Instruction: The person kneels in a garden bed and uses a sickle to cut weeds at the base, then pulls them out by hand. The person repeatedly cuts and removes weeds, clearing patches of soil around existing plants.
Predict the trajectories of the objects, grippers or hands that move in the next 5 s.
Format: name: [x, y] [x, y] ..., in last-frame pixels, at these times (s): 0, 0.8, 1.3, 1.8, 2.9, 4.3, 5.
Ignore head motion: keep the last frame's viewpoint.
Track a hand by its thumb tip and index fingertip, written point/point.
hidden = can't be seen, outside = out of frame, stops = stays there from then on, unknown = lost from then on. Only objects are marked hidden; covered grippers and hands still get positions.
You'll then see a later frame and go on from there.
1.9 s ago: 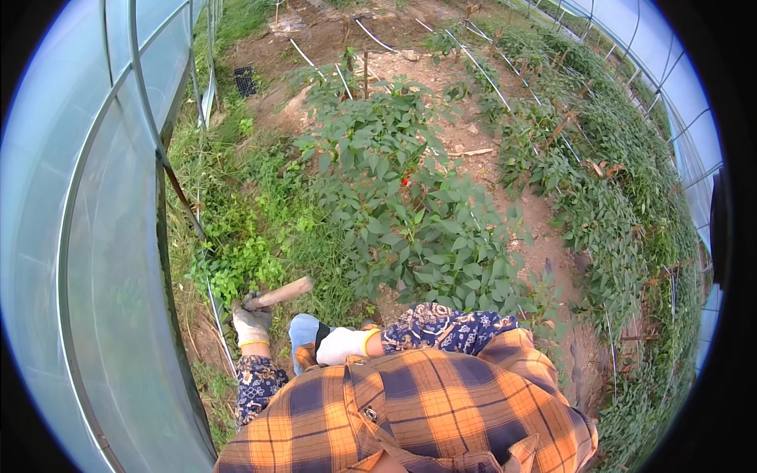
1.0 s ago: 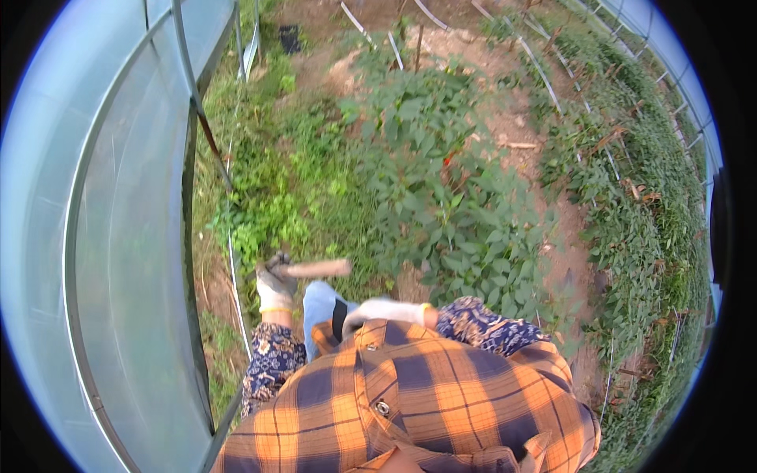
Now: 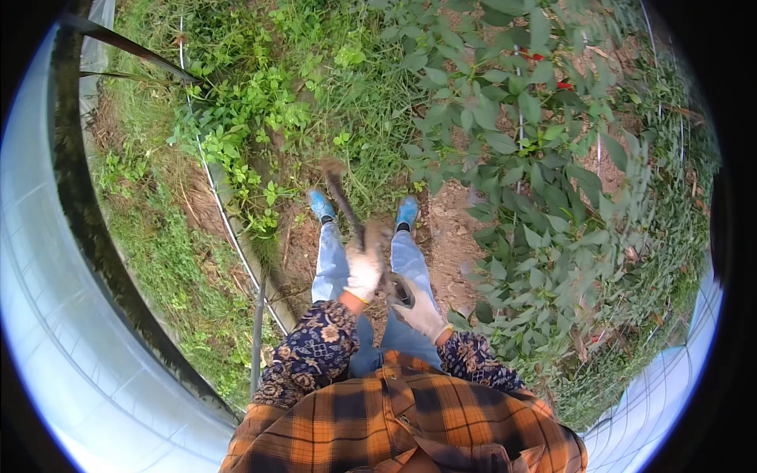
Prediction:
sickle with wooden handle: [356, 227] [405, 202] [411, 199] [418, 195] [430, 194] [424, 188] [425, 185]
small handful of leafy weeds: hidden [323, 150] [329, 152] [272, 171] hidden hidden hidden
large bunch of long grassy weeds: hidden [372, 120] [372, 120] [372, 120] [367, 111] [360, 107] [359, 115]
left hand: [375, 228]/[383, 239] [338, 163]/[321, 152] [339, 157]/[330, 161] [268, 181]/[262, 180] [355, 114]/[346, 107] [362, 114]/[360, 115] [347, 105]/[323, 87]
right hand: [389, 303]/[396, 278] [388, 233]/[389, 234] [395, 225]/[395, 227] [398, 217]/[396, 218] [406, 216]/[405, 220] [397, 215]/[392, 217] [402, 215]/[399, 217]

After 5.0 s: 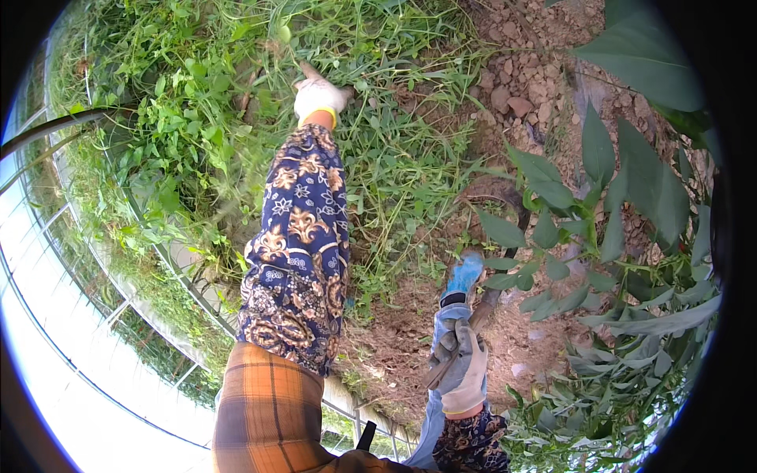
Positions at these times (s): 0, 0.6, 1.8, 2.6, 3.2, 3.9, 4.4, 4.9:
sickle with wooden handle: [506, 263] [498, 262] [419, 88] [466, 104] [468, 138] [488, 247] [506, 242] [482, 230]
large bunch of long grassy weeds: [373, 106] [415, 140] [294, 254] [380, 126] [355, 135] hidden hidden hidden
left hand: [348, 92]/[298, 66] [409, 170]/[391, 161] [279, 278]/[276, 279] [368, 129]/[345, 100] [335, 149]/[317, 129] [140, 314]/[132, 302] [291, 165]/[275, 163] [333, 153]/[320, 153]
right hand: [462, 327]/[455, 327] [450, 319]/[443, 320] [391, 149]/[382, 157] [446, 169]/[446, 176] [428, 218]/[423, 218] [434, 322]/[437, 321] [448, 323]/[450, 336] [439, 321]/[433, 321]

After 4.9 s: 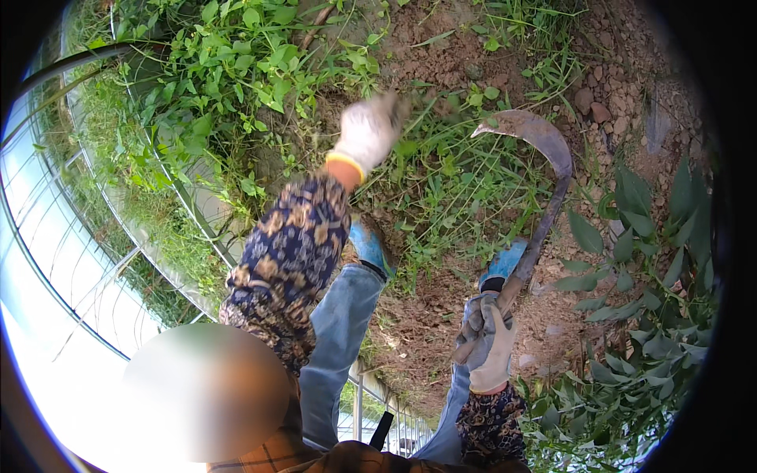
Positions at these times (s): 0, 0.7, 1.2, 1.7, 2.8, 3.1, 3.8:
sickle with wooden handle: [546, 222] [536, 215] [520, 213] [516, 215] [493, 222] [491, 226] [480, 212]
left hand: [405, 111]/[387, 110] [310, 96]/[315, 82] [323, 111]/[313, 110] [304, 77]/[294, 70] [334, 215]/[329, 199] [303, 186]/[310, 185] [297, 210]/[301, 208]
right hand: [491, 307]/[484, 306] [475, 307]/[472, 306] [466, 303]/[465, 301] [460, 301]/[460, 300] [458, 295]/[453, 294] [458, 294]/[455, 294] [451, 289]/[453, 288]

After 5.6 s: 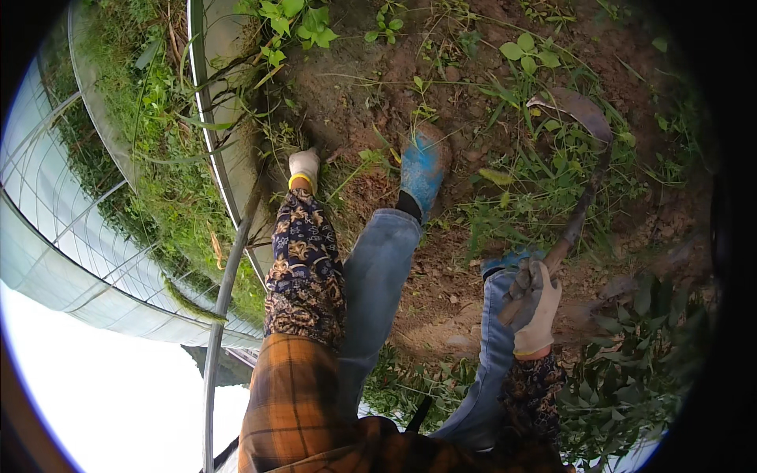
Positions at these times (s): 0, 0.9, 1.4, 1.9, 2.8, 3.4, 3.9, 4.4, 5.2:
sickle with wooden handle: [587, 199] [615, 222] [596, 224] [598, 215] [594, 245] [589, 251] [581, 254] stops
handful of broadleaf weeds and grass: hidden hidden hidden hidden [513, 82] [530, 84] [524, 80] [527, 85] [545, 99]
left hand: [317, 169]/[311, 161] [236, 196]/[225, 179] [378, 153]/[363, 159] [312, 146]/[309, 153] [511, 120]/[493, 115] [522, 95]/[516, 79] [531, 117]/[515, 99] [532, 102]/[517, 93] [548, 115]/[530, 106]
right hand: [537, 265]/[531, 262] [545, 267]/[542, 265] [539, 274]/[534, 276] [542, 275]/[537, 272] [533, 284]/[529, 281] [535, 286]/[532, 282] [535, 290]/[530, 288] [534, 290]/[529, 286] [529, 290]/[523, 284]

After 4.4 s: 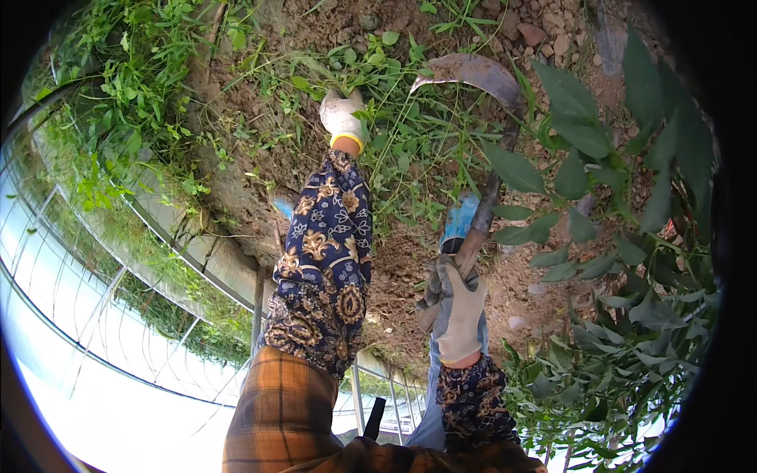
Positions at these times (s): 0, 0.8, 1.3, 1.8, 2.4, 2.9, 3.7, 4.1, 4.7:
sickle with wooden handle: [494, 187] [489, 188] [496, 182] [542, 188] [547, 198] [563, 202] [575, 203] [568, 201] [579, 222]
handful of broadleaf weeds and grass: [339, 80] [356, 76] [145, 227] hidden hidden hidden hidden hidden hidden
bunch of thin grassy weeds: hidden hidden [387, 153] [387, 153] [394, 57] [199, 70] outside [453, 80] [427, 121]
left hand: [355, 88]/[343, 93] [369, 86]/[355, 93] [136, 262]/[133, 249] [267, 144]/[236, 112] [401, 57]/[393, 73] [180, 66]/[219, 79] outside/[389, 12] [480, 92]/[452, 75] [476, 136]/[469, 108]
right hand: [445, 265]/[443, 263] [435, 269]/[434, 264] [443, 260]/[441, 260] [470, 254]/[470, 253] [472, 255]/[469, 255] [485, 251]/[483, 249] [495, 253]/[493, 255] [493, 250]/[497, 245] [509, 251]/[502, 252]

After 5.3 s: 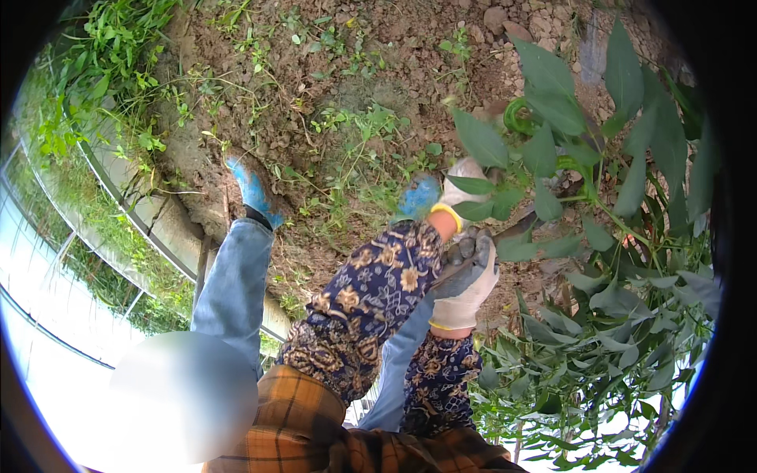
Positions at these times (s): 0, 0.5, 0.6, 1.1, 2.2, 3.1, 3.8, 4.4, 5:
sickle with wooden handle: [546, 207] [534, 196] [539, 201] [524, 186] [521, 216] [530, 211] [482, 128] outside outside
bunch of thin grassy weeds: [455, 166] [384, 102] [377, 93] [69, 288] hidden hidden hidden hidden hidden
small weed sprig: hidden hidden hidden [456, 178] [470, 152] [475, 137] [189, 181] [92, 201] hidden
left hand: [485, 163]/[476, 161] [392, 110]/[387, 123] [375, 101]/[374, 112] [72, 306]/[53, 303] [469, 170]/[440, 160] [482, 142]/[459, 143] [235, 165]/[239, 166] [148, 180]/[147, 172] outside
right hand: [486, 236]/[478, 235] [473, 232]/[469, 236] [472, 233]/[468, 235] [461, 225]/[456, 225] [470, 239]/[463, 240] [469, 243]/[463, 244] [444, 202]/[459, 183] [498, 47]/[512, 33] [534, 46]/[541, 16]

